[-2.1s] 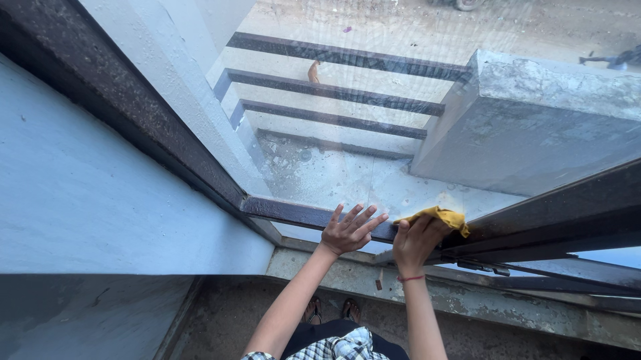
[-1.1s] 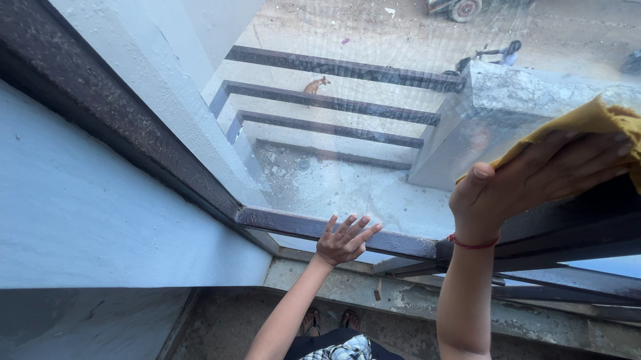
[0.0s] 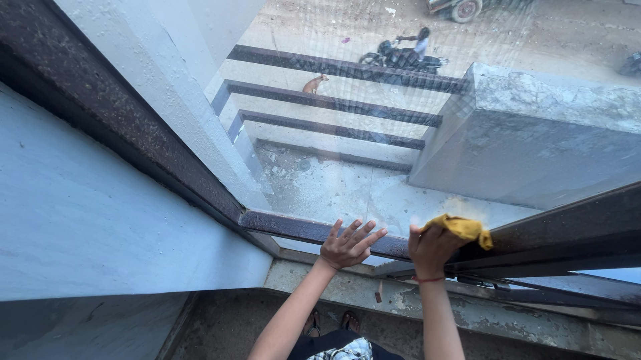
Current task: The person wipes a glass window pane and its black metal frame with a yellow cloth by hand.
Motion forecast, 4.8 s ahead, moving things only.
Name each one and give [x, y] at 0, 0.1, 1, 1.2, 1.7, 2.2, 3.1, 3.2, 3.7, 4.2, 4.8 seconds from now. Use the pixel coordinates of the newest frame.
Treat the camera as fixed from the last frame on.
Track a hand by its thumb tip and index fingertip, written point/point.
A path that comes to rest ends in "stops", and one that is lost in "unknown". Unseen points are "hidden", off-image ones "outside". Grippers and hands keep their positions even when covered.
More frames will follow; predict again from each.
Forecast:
yellow cloth: [456, 228] [445, 233] [555, 175] outside outside [433, 68] [256, 122] [352, 126] [557, 174] [354, 147] [216, 142]
left hand: [367, 243]/[385, 230] [366, 242]/[385, 229] [368, 243]/[385, 231] [367, 243]/[385, 230] [366, 244]/[384, 231] [367, 253]/[371, 229] [372, 258]/[383, 238] [367, 250]/[384, 235] [366, 246]/[384, 231] [368, 250]/[375, 232] [358, 249]/[375, 236]
right hand: [415, 230]/[449, 216] [408, 235]/[437, 218] [474, 193]/[543, 165] [525, 168]/[624, 127] [562, 135]/outside [333, 115]/[412, 81] [238, 149]/[223, 123] [323, 144]/[327, 117] [480, 192]/[542, 175] [308, 165]/[318, 133] [190, 161]/[186, 147]

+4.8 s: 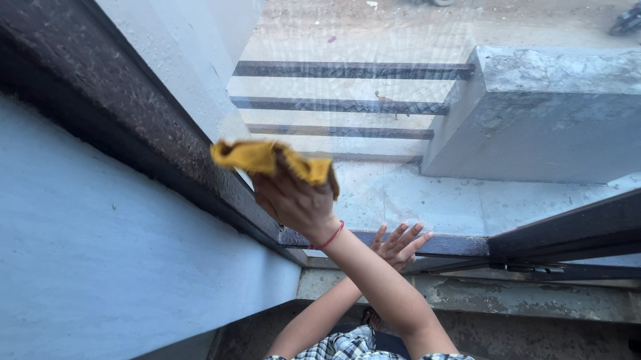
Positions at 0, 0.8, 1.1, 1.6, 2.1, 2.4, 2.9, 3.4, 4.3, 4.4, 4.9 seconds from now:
yellow cloth: [275, 163] [619, 182] [549, 209] [354, 177] [328, 215] [489, 203] [420, 218] [484, 231] [458, 232] [460, 232] [474, 230]
left hand: [413, 249]/[430, 234] [353, 257]/[357, 246] [356, 258]/[354, 248] [351, 259]/[349, 245] [352, 260]/[350, 249] [352, 256]/[353, 249] [352, 260]/[350, 247] [355, 255]/[356, 247] stops
right hand: [253, 185]/[248, 172] [541, 197]/[610, 182] [508, 219]/[566, 210] [307, 197]/[326, 166] [317, 215]/[318, 212] [457, 202]/[497, 191] [402, 230]/[434, 215] [488, 233]/[513, 231] [478, 228]/[493, 231] [477, 230]/[492, 232] [457, 237]/[488, 226]

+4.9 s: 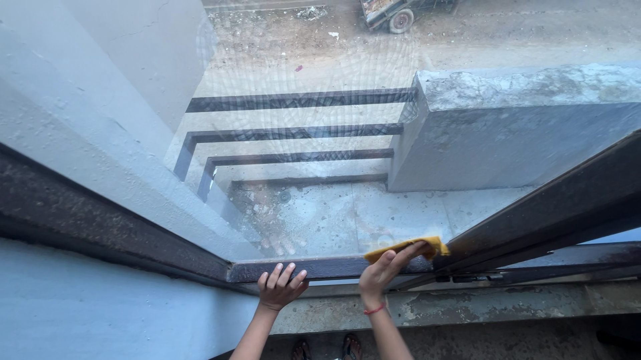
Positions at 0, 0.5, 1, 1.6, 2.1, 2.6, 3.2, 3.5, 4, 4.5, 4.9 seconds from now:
yellow cloth: [409, 248] [447, 229] [514, 172] [443, 238] [426, 252] [444, 238] [447, 232] [439, 247] [536, 167] [526, 155] [420, 160]
right hand: [392, 257]/[423, 243] [402, 254]/[413, 215] [433, 216]/[477, 177] [398, 256]/[423, 227] [390, 275]/[410, 243] [407, 263]/[443, 233] [403, 253]/[442, 225] [404, 260]/[424, 235] [471, 208]/[528, 162] [513, 179]/[569, 130] [340, 191]/[415, 153]

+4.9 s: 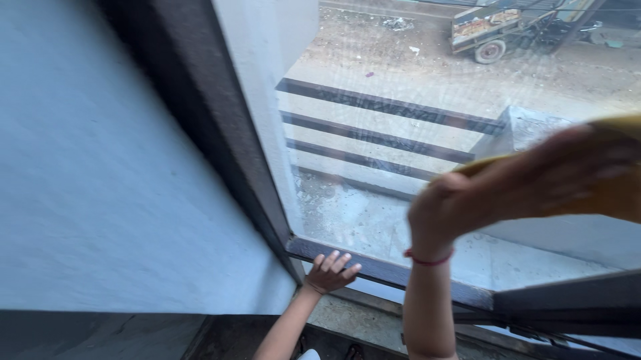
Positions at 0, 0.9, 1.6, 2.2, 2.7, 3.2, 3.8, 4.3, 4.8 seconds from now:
yellow cloth: [571, 165] [484, 162] [289, 165] [451, 142] outside [530, 241] [633, 203] [480, 237] [560, 292]
left hand: [355, 272]/[358, 265] [343, 275]/[346, 263] [346, 279]/[348, 259] [350, 277]/[354, 269] [349, 277]/[352, 270] [384, 270]/[378, 255] [418, 231]/[422, 212] stops
right hand: [466, 181]/[561, 158] [456, 178]/[508, 168] [255, 177]/[249, 153] [421, 168]/[440, 126] outside [483, 251]/[530, 244] [554, 223]/outside [461, 256]/[478, 234] [524, 295]/[551, 269]

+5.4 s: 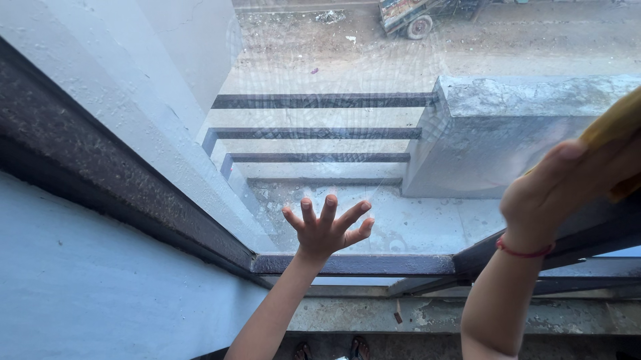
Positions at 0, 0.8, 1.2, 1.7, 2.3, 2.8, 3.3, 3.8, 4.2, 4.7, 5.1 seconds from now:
yellow cloth: [611, 125] [527, 199] [445, 246] [429, 245] [435, 243] [491, 207] [471, 228] [586, 146] [487, 138] [405, 242] [487, 174]
right hand: [566, 155]/[640, 119] [478, 209]/[534, 198] [427, 246]/[454, 241] [437, 248]/[428, 238] [445, 244]/[447, 241] [442, 236]/[474, 201] [438, 244]/[458, 219] [518, 173]/[605, 149] [427, 169]/[454, 131] [383, 257]/[387, 236] [423, 204]/[463, 175]

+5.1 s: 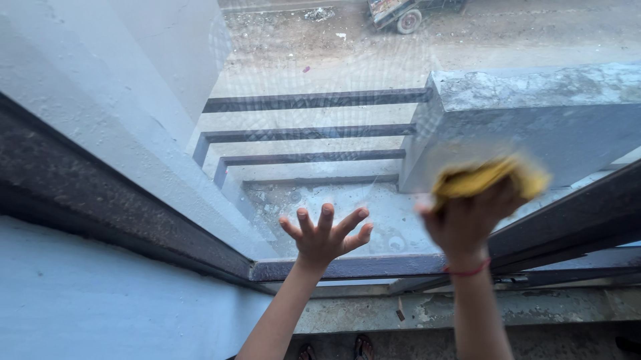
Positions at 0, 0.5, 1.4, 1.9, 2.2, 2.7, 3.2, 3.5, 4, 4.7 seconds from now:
yellow cloth: [489, 181] [478, 174] [372, 253] [287, 259] [397, 254] [364, 250] [313, 250] [319, 250] [405, 251] [430, 162]
left hand: [372, 224]/[365, 211] [372, 227]/[366, 215] [372, 231]/[368, 214] [370, 231]/[366, 215] [373, 234]/[369, 219] [295, 244]/[299, 237] [296, 238]/[299, 232] [301, 241]/[300, 232] [309, 240]/[306, 230] [316, 243]/[306, 235]
right hand: [424, 213]/[464, 183] [427, 206]/[462, 173] [367, 273]/[344, 263] [304, 273]/[283, 261] [423, 277]/[387, 269] [373, 274]/[347, 264] [278, 273]/[265, 258] [288, 273]/[267, 260] [390, 276]/[376, 260] [377, 198]/[374, 145]

